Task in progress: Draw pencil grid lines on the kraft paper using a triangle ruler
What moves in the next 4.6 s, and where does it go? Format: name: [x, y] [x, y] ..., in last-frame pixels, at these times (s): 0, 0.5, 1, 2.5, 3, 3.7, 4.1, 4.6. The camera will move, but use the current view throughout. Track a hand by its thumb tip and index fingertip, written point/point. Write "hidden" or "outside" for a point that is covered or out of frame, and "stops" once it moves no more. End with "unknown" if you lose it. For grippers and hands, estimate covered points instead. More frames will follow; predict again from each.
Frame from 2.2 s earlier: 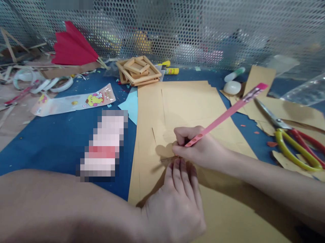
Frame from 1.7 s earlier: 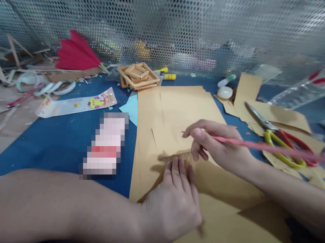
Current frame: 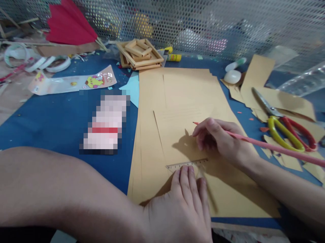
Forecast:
pink pencil: [263, 145] [244, 156] [246, 150] [253, 147] [256, 141] [256, 141] [260, 135] [259, 137]
left hand: [199, 202]/[206, 179] [198, 202]/[207, 184] [200, 206]/[206, 186] [199, 206]/[207, 185] [200, 205]/[207, 183] stops
right hand: [205, 118]/[197, 136] [176, 157]/[195, 162] [178, 156]/[197, 161] [182, 154]/[201, 159] [187, 151]/[206, 155] [187, 153]/[206, 157] [193, 150]/[214, 153] [192, 151]/[212, 155]

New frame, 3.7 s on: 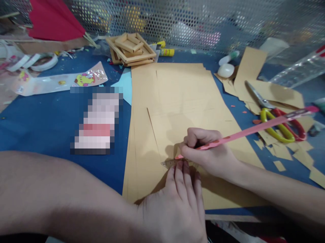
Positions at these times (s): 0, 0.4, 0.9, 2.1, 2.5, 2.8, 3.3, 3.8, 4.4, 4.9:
pink pencil: [247, 133] [251, 128] [250, 129] [262, 196] [257, 196] [254, 186] [254, 184] [261, 187] [256, 156] [235, 142]
kraft paper sheet with pencil lines: [203, 149] [203, 149] [203, 149] [203, 149] [202, 145] [201, 140] [199, 139] [201, 143] stops
left hand: [195, 199]/[203, 177] [193, 198]/[202, 176] [193, 199]/[203, 177] [194, 201]/[203, 177] [196, 203]/[204, 178] [194, 202]/[202, 177] [191, 207]/[200, 184] [188, 203]/[193, 180] [191, 206]/[201, 185] [192, 206]/[201, 186]
right hand: [181, 149]/[200, 151] [187, 146]/[207, 148] [186, 147]/[206, 149] [226, 203]/[215, 163] [220, 202]/[212, 162] [218, 189]/[208, 154] [215, 178]/[208, 153] [218, 173]/[207, 149] [171, 149]/[175, 149] [170, 157]/[190, 159]

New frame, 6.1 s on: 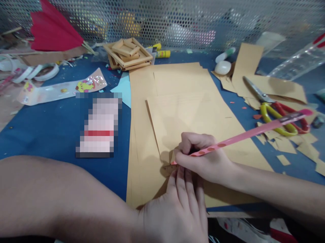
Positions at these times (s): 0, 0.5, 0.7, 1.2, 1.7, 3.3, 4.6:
pink pencil: [242, 137] [244, 136] [243, 136] [245, 132] [245, 131] [275, 170] [216, 81]
clear triangle ruler: [183, 171] [183, 171] [183, 171] [183, 170] [183, 171] [180, 177] [160, 127]
left hand: [196, 202]/[203, 181] [197, 202]/[205, 182] [197, 202]/[204, 182] [197, 203]/[205, 183] [195, 203]/[203, 183] [215, 221]/[220, 195] [153, 127]/[158, 129]
right hand: [177, 154]/[193, 155] [176, 155]/[194, 156] [176, 155]/[193, 156] [180, 153]/[197, 154] [180, 153]/[197, 155] [211, 141]/[198, 135] [166, 89]/[167, 96]

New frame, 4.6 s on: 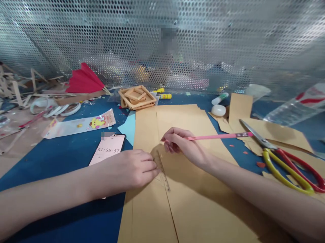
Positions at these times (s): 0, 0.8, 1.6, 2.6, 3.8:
pink pencil: [209, 137] [200, 133] [201, 138] [201, 136] [200, 134]
clear triangle ruler: [159, 172] [158, 163] stops
left hand: [151, 173]/[157, 174] [147, 170]/[161, 171] [147, 168]/[161, 170] [146, 164]/[160, 169] [150, 167]/[162, 170]
right hand: [166, 136]/[166, 142] [169, 131]/[169, 143] [168, 134]/[173, 134] [166, 139]/[173, 143] [166, 144]/[176, 145]

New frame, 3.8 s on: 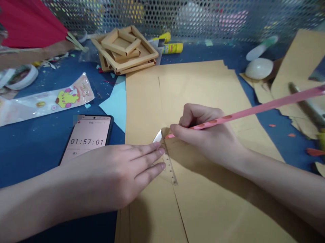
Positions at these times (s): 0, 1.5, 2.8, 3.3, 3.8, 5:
pink pencil: [248, 112] [249, 112] [296, 105] [214, 179] [207, 160] [271, 134]
clear triangle ruler: [165, 159] [164, 160] [162, 168] [165, 189] [162, 176] [162, 177]
kraft paper sheet with pencil lines: [233, 182] [233, 182] [233, 182] [226, 179] [219, 167] [221, 168]
left hand: [150, 173]/[168, 169] [153, 173]/[169, 169] [150, 184]/[169, 177] [150, 228]/[178, 203] [147, 194]/[169, 186] [147, 198]/[166, 186]
right hand: [173, 128]/[193, 132] [173, 128]/[193, 130] [200, 102]/[188, 116] [197, 174]/[175, 133] [190, 162]/[174, 121] [169, 144]/[190, 150]

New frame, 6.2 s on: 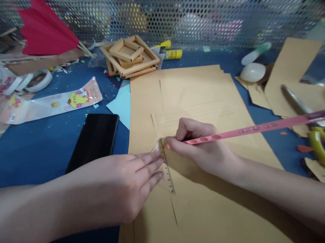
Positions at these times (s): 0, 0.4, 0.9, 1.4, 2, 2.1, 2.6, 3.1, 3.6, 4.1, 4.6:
pink pencil: [246, 131] [246, 131] [230, 124] [215, 130] [179, 191] [142, 174] [104, 156] [90, 166] [74, 177] [53, 182] hidden
clear triangle ruler: [162, 168] [162, 168] [162, 167] [162, 168] [170, 213] [173, 216] [172, 214] [172, 212] [172, 213] [172, 211] [171, 215]
left hand: [149, 185]/[165, 178] [148, 184]/[164, 176] [147, 184]/[164, 176] [148, 181]/[166, 175] outside/[179, 219] outside/[178, 220] outside/[176, 216] outside/[175, 217] [159, 241]/[172, 217] outside/[175, 218] outside/[177, 221]
right hand: [169, 140]/[187, 145] [170, 140]/[188, 145] [168, 164]/[188, 162] [170, 170]/[190, 164] [139, 158]/[142, 161] [123, 154]/[123, 163] [95, 147]/[89, 154] unknown

